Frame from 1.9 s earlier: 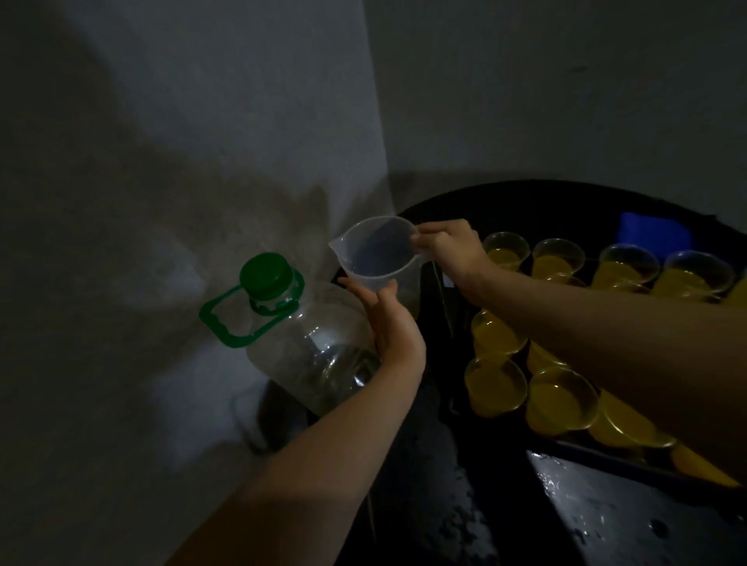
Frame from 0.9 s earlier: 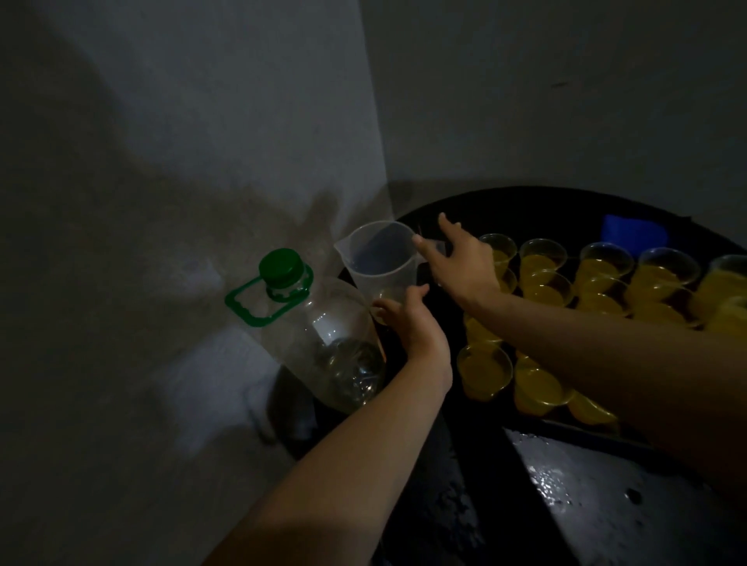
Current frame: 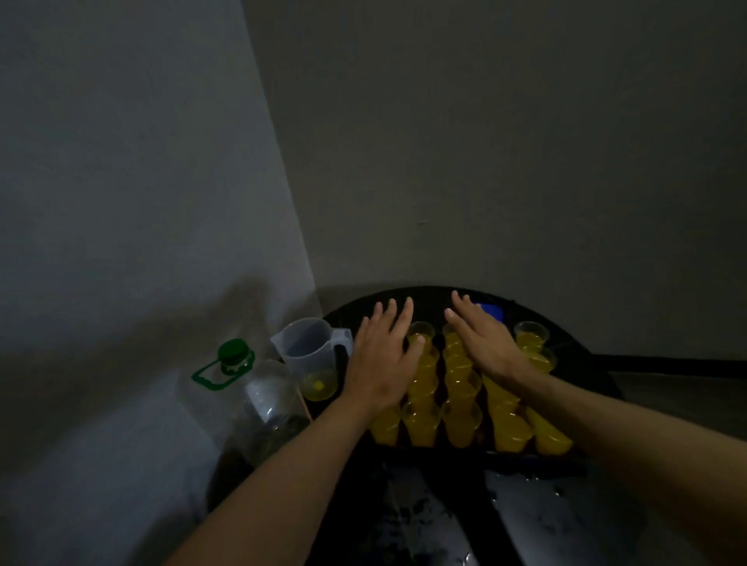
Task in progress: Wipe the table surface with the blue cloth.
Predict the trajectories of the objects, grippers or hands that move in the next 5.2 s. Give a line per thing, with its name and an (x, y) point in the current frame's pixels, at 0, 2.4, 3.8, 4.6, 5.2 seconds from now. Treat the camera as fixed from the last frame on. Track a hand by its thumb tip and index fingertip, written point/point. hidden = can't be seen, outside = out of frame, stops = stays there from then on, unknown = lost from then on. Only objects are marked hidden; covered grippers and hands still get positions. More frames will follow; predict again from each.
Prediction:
blue and dark gray cloth: (491, 313) (404, 319) (362, 321) (354, 494) (363, 543)
left hand: (420, 331)/(408, 295) (393, 326)/(395, 325) (348, 315)/(353, 321) (330, 523)/(350, 490) outside/(365, 526)
right hand: (446, 310)/(454, 289) (417, 327)/(406, 320) (377, 293)/(365, 299) (364, 494)/(350, 481) outside/(369, 525)

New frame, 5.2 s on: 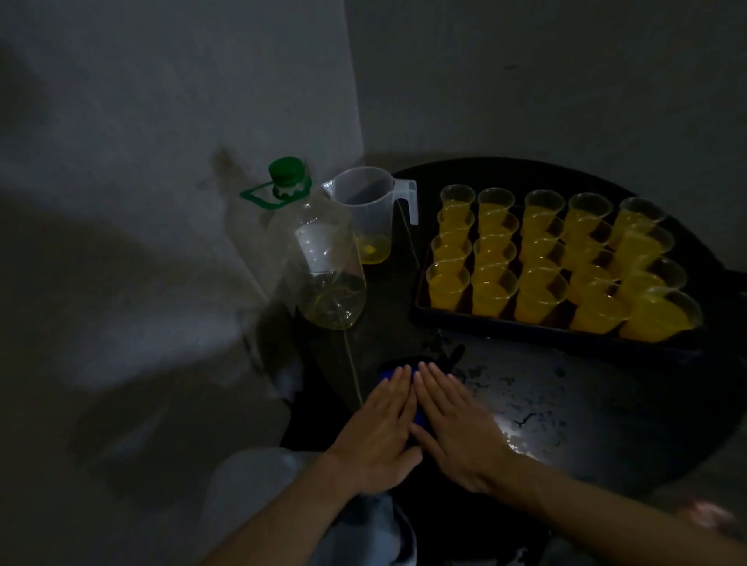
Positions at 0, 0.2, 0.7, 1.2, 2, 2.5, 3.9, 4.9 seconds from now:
blue and dark gray cloth: (412, 394) (397, 393) (340, 368) (355, 349) (391, 347) (442, 362) (603, 386) (698, 416)
left hand: (421, 447)/(420, 379) (408, 444)/(404, 375) (344, 407)/(346, 347) (357, 383)/(359, 329) (400, 383)/(397, 328) (456, 400)/(447, 343) (632, 438)/(608, 364) (695, 456)/(706, 390)
right hand: (409, 419)/(422, 380) (389, 418)/(405, 379) (325, 387)/(345, 341) (342, 364)/(359, 322) (381, 363)/(396, 321) (433, 379)/(446, 335) (600, 405)/(606, 359) (703, 429)/(708, 387)

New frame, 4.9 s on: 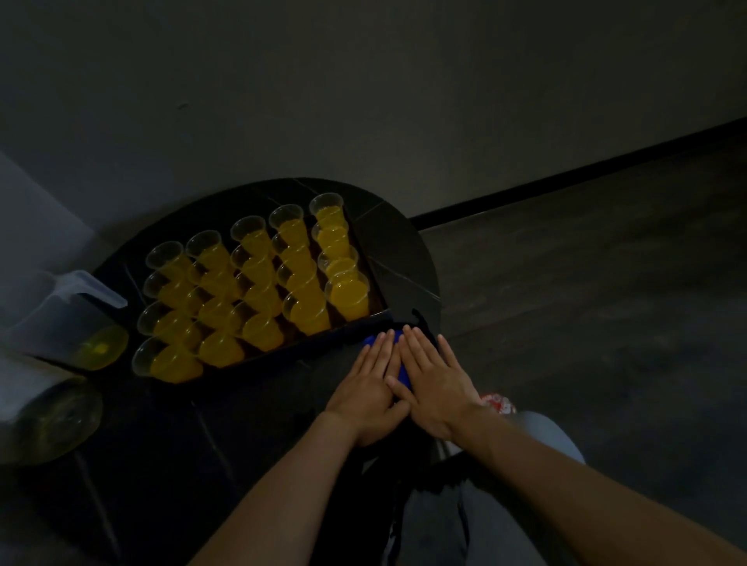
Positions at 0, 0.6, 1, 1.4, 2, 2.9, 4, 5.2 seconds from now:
blue and dark gray cloth: (398, 362) (380, 391) (328, 427) (250, 460) (117, 509) (184, 526) (304, 477) (315, 461)
left hand: (409, 393)/(401, 336) (385, 433)/(389, 366) (334, 480)/(337, 400) (259, 514)/(255, 431) (130, 556)/(121, 474) outside/(194, 514) (335, 530)/(302, 448) (306, 508)/(325, 475)
right hand: (391, 377)/(401, 332) (363, 413)/(390, 359) (306, 450)/(343, 403) (229, 488)/(274, 438) (95, 548)/(128, 469) outside/(183, 499) (300, 516)/(312, 449) (344, 469)/(342, 448)

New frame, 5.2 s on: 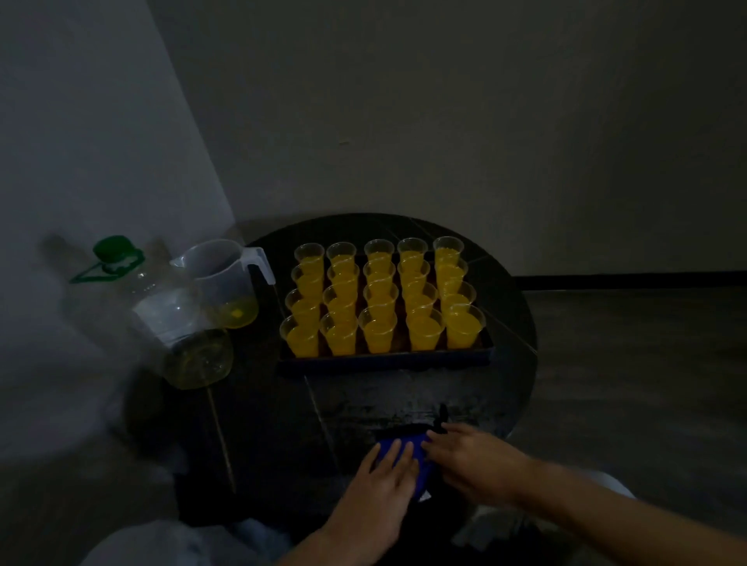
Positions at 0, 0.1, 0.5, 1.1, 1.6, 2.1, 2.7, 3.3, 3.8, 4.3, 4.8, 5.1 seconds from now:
blue and dark gray cloth: (409, 461) (411, 451) (396, 357) (370, 240) (377, 188) (355, 159) (333, 92) (332, 194) (342, 159) (292, 115) (288, 97) (290, 69)
left hand: (397, 499)/(411, 479) (399, 471)/(411, 454) (381, 346)/(389, 353) (352, 226)/(366, 229) (347, 169)/(340, 168) (311, 188)/(326, 176) (341, 135)/(330, 121) (242, 95)/(257, 111) (214, 60)/(252, 74) (195, 43)/(200, 61) (182, 44)/(173, 42) (191, 51)/(196, 68)
right hand: (443, 474)/(432, 459) (435, 449)/(426, 446) (416, 339)/(405, 347) (387, 218)/(375, 227) (347, 165)/(361, 173) (344, 94)/(343, 108) (333, 62)/(322, 77) (395, 125)/(388, 136) (392, 114)/(377, 132) (383, 82)/(371, 90) (382, 36)/(362, 33) outside

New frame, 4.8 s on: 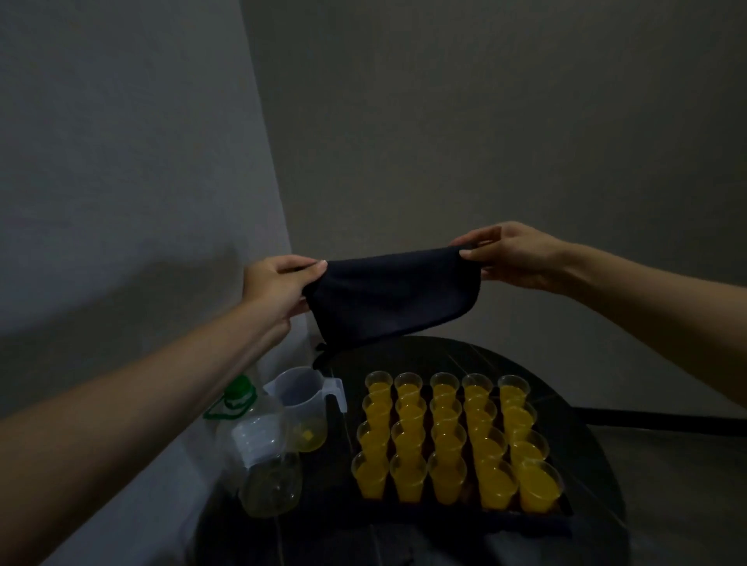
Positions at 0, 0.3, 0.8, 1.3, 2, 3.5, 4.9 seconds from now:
blue and dark gray cloth: (393, 296) (397, 280) (449, 307) (444, 336) (402, 285) (285, 518) (288, 562)
left hand: (327, 266)/(321, 266) (331, 271)/(333, 280) (435, 301)/(440, 306) (451, 290)/(459, 271) (386, 256)/(391, 239) (259, 474)/(266, 483) outside/(287, 526)
right hand: (465, 256)/(450, 252) (459, 232)/(454, 232) (423, 226)/(394, 214) (434, 250)/(424, 253) (426, 248)/(412, 253) (299, 506)/(303, 482) outside/(300, 525)

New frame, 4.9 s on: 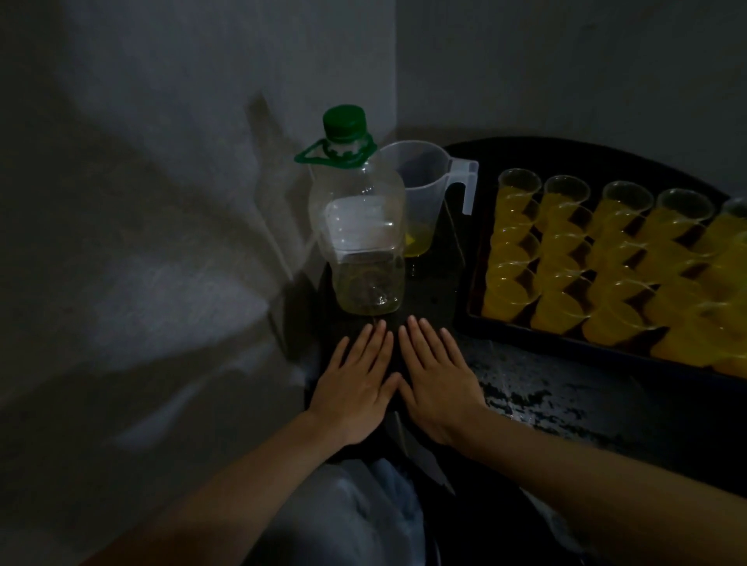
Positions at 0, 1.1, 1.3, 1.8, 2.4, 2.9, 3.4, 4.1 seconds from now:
left hand: (398, 373)/(391, 329) (544, 205)/(540, 209) (529, 201)/(526, 218) (482, 231)/(484, 249) (485, 273)/(481, 279) (496, 270)/(498, 264) (458, 275)/(451, 284) (464, 275)/(459, 287)
right hand: (396, 371)/(405, 331) (741, 184)/outside outside outside outside outside stops

